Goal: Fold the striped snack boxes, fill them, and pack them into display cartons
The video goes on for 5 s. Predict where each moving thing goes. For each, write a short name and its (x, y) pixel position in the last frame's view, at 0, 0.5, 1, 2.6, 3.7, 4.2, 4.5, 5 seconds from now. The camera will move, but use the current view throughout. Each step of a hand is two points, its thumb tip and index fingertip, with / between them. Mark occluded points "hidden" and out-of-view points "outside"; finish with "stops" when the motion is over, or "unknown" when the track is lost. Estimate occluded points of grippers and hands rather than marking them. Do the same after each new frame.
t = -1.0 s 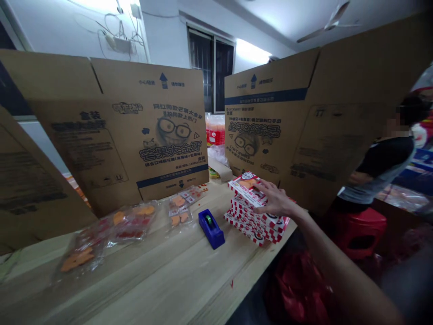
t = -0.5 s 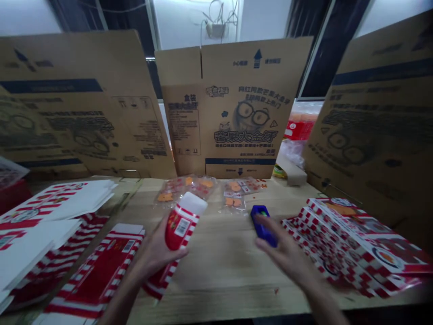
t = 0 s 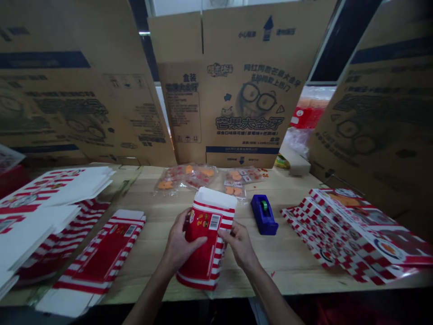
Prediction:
red and white striped snack box: (206, 240) (207, 245) (199, 282) (202, 290) (204, 297) (206, 293) (205, 293) (187, 282)
left hand: (205, 236)/(193, 210) (194, 242)/(194, 253) (187, 243)/(186, 228) unknown
right hand: (219, 231)/(216, 223) (222, 226)/(220, 220) (216, 254)/(218, 232) (217, 240)/(217, 242) (218, 255)/(220, 255) (275, 220)/(275, 220) (272, 218)/(272, 220) (274, 233)/(278, 238)

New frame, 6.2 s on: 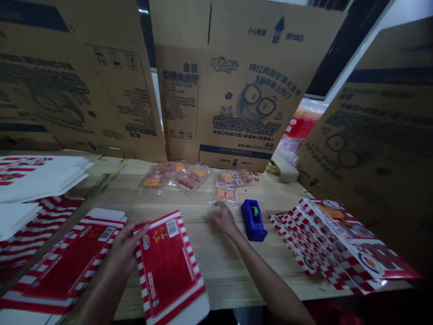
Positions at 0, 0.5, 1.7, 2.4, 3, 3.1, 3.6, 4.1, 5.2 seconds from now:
red and white striped snack box: (169, 268) (168, 278) (162, 263) (168, 260) (168, 262) (169, 259) (194, 288) (192, 314) (192, 317)
clear snack packet: (225, 190) (204, 208) (222, 243) (219, 245) hidden hidden hidden hidden hidden
left hand: (151, 232)/(149, 230) outside/(165, 260) (173, 286)/(168, 242) (180, 290)/(179, 239) (186, 284)/(181, 238) (186, 275)/(176, 235) (181, 264)/(171, 236) (184, 272)/(183, 269) (181, 262)/(177, 267)
right hand: (210, 215)/(210, 211) (197, 231)/(199, 223) (221, 215)/(214, 207) (206, 235)/(198, 233) (194, 262)/(198, 244) (201, 257)/(208, 243) (214, 255)/(220, 238) (211, 264)/(209, 270) (210, 260)/(214, 248)

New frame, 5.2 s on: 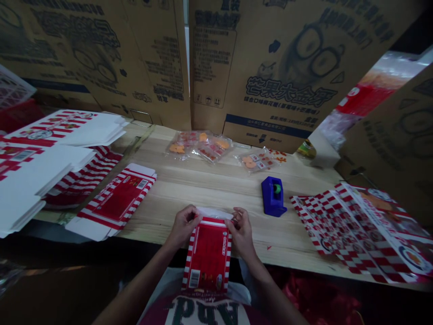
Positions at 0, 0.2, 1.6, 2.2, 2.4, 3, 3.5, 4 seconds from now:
red and white striped snack box: (209, 255) (208, 255) (208, 258) (208, 258) (208, 257) (204, 244) (197, 247) (201, 249)
left hand: (202, 216)/(198, 218) (201, 218)/(203, 210) (203, 224)/(203, 225) (204, 218)/(205, 220) (206, 222)/(203, 219) (207, 210)/(203, 205) (219, 219)/(217, 215) (225, 225)/(224, 221)
right hand: (227, 219)/(231, 211) (226, 222)/(224, 223) (225, 226)/(223, 225) (288, 204)/(287, 204) (280, 202)/(280, 205) (280, 217)/(279, 220) (220, 225)/(227, 228) (230, 234)/(228, 229)

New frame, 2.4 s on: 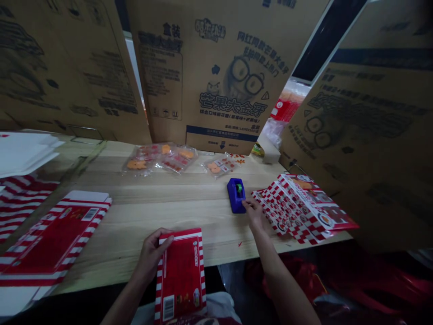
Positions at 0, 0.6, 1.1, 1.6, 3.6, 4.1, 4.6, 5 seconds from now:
red and white striped snack box: (181, 275) (177, 263) (165, 276) (168, 277) hidden (315, 188) stops
red and white striped snack box: (51, 244) (51, 244) (51, 244) (51, 244) (130, 208) (178, 214) (185, 210) (179, 233)
left hand: (174, 238)/(172, 236) (174, 225)/(170, 221) (187, 230)/(186, 227) (192, 236)/(192, 232) (141, 221)/(125, 186) (178, 222)/(158, 192) (169, 218)/(167, 216) (165, 218)/(167, 208)
right hand: (243, 199)/(244, 202) (244, 213)/(244, 216) (189, 237)/(197, 237) (198, 243)/(198, 238) unknown

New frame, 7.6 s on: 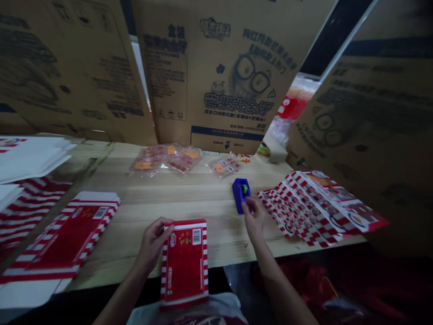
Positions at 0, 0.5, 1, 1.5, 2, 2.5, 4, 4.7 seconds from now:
red and white striped snack box: (185, 262) (180, 252) (166, 267) (168, 269) (169, 251) (166, 237) (159, 236) (161, 235)
clear snack packet: (225, 166) (225, 166) (225, 166) (225, 166) (225, 166) (225, 166) (212, 224) (209, 221)
left hand: (174, 226)/(173, 225) (170, 212)/(167, 207) (188, 218)/(186, 218) (192, 223)/(191, 222) (181, 218)/(182, 218) (135, 243)/(131, 233) (173, 252)/(167, 215) (175, 256)/(170, 216)
right hand: (241, 203)/(242, 200) (252, 202)/(252, 203) unknown

